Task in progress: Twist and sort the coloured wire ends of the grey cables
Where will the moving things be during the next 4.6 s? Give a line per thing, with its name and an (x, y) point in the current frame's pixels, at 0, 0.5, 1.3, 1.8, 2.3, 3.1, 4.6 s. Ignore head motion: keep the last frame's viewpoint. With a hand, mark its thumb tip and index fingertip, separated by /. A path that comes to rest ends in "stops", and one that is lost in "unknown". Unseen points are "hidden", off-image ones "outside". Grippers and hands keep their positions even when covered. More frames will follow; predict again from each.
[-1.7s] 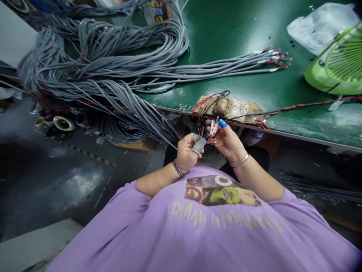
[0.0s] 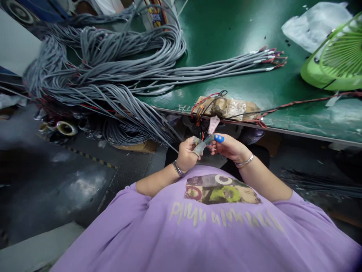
left hand: (208, 144)/(202, 148) (216, 154)/(210, 153) (212, 149)/(207, 154) (205, 143)/(203, 150) (203, 141)/(201, 148) stops
right hand: (215, 136)/(209, 142) (206, 147)/(207, 146) (202, 143)/(206, 143) (202, 142)/(205, 142) (202, 141)/(203, 140) (202, 139)/(205, 142) (222, 120)/(213, 132)

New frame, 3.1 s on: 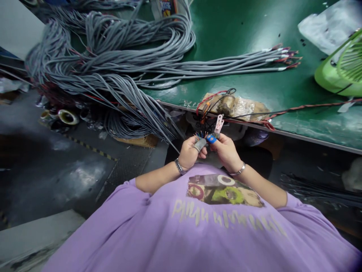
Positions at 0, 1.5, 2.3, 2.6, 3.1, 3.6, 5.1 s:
left hand: (207, 139)/(203, 146) (209, 141)/(205, 146) (216, 139)/(211, 142) (215, 140)/(211, 144) (215, 139)/(210, 145) stops
right hand: (206, 137)/(209, 140) (229, 118)/(218, 130) (228, 109)/(216, 122) (231, 110)/(214, 121) (225, 115)/(216, 123) (226, 109)/(214, 122) (225, 111)/(216, 122)

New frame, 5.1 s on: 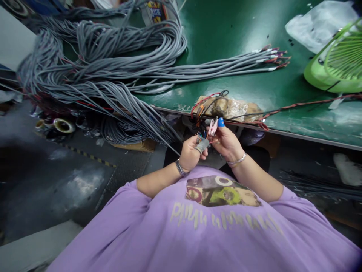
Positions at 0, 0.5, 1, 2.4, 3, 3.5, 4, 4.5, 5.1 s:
left hand: (209, 140)/(206, 145) (203, 141)/(201, 146) (207, 142)/(203, 145) (204, 142)/(202, 146) (204, 141)/(201, 146) (205, 139)/(203, 144) (207, 138)/(204, 143) (206, 144)/(203, 147) (214, 152)/(208, 153)
right hand: (219, 114)/(211, 124) (223, 114)/(211, 126) (221, 120)/(212, 128) (212, 134)/(206, 137) (206, 141)/(209, 142) (220, 120)/(211, 131) (221, 112)/(211, 124) (216, 140)/(210, 142) (207, 144)/(207, 143)

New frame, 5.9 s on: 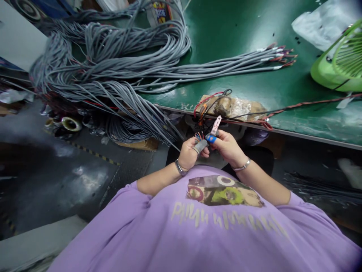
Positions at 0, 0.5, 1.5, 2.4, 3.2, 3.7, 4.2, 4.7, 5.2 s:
right hand: (206, 137)/(209, 139) (207, 140)/(211, 141) (205, 139)/(209, 142) (226, 113)/(215, 127) (226, 113)/(213, 123) (221, 113)/(213, 125) (220, 114)/(213, 122) (226, 113)/(213, 126) (224, 115)/(215, 126)

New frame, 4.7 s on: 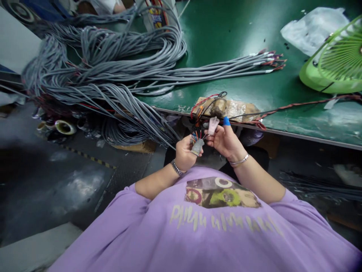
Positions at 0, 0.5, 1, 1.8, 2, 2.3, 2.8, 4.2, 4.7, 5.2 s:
bunch of grey cables with coloured wire ends: (197, 138) (202, 138) (204, 140) (185, 134) (186, 134) (190, 138) (177, 113) hidden hidden hidden
left hand: (204, 142)/(201, 145) (205, 143)/(200, 145) (207, 145)/(201, 149) (192, 134)/(192, 141) (193, 135)/(192, 140) (204, 140)/(200, 137) (186, 116)/(187, 109) (207, 91)/(205, 84) (189, 92)/(183, 84) (178, 97)/(177, 87)
right hand: (222, 115)/(209, 127) (220, 117)/(212, 127) (217, 113)/(211, 123) (222, 120)/(214, 130) (226, 120)/(220, 131) (233, 124)/(227, 131) unknown

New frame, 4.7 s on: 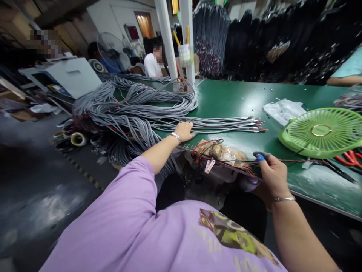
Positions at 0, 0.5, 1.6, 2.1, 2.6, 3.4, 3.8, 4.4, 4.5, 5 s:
bunch of grey cables with red wire ends: (189, 131) (185, 131) (220, 146) (212, 202) (156, 186) (186, 186) (178, 178) (153, 187) (159, 187) (186, 182)
left hand: (195, 134)/(191, 127) (186, 136)/(187, 129) (210, 143)/(209, 142) (217, 207)/(222, 210) (165, 191)/(176, 201) (193, 192)/(197, 195) (186, 179)/(193, 180) (166, 190)/(173, 190) (173, 190)/(180, 190) (198, 189)/(206, 180)

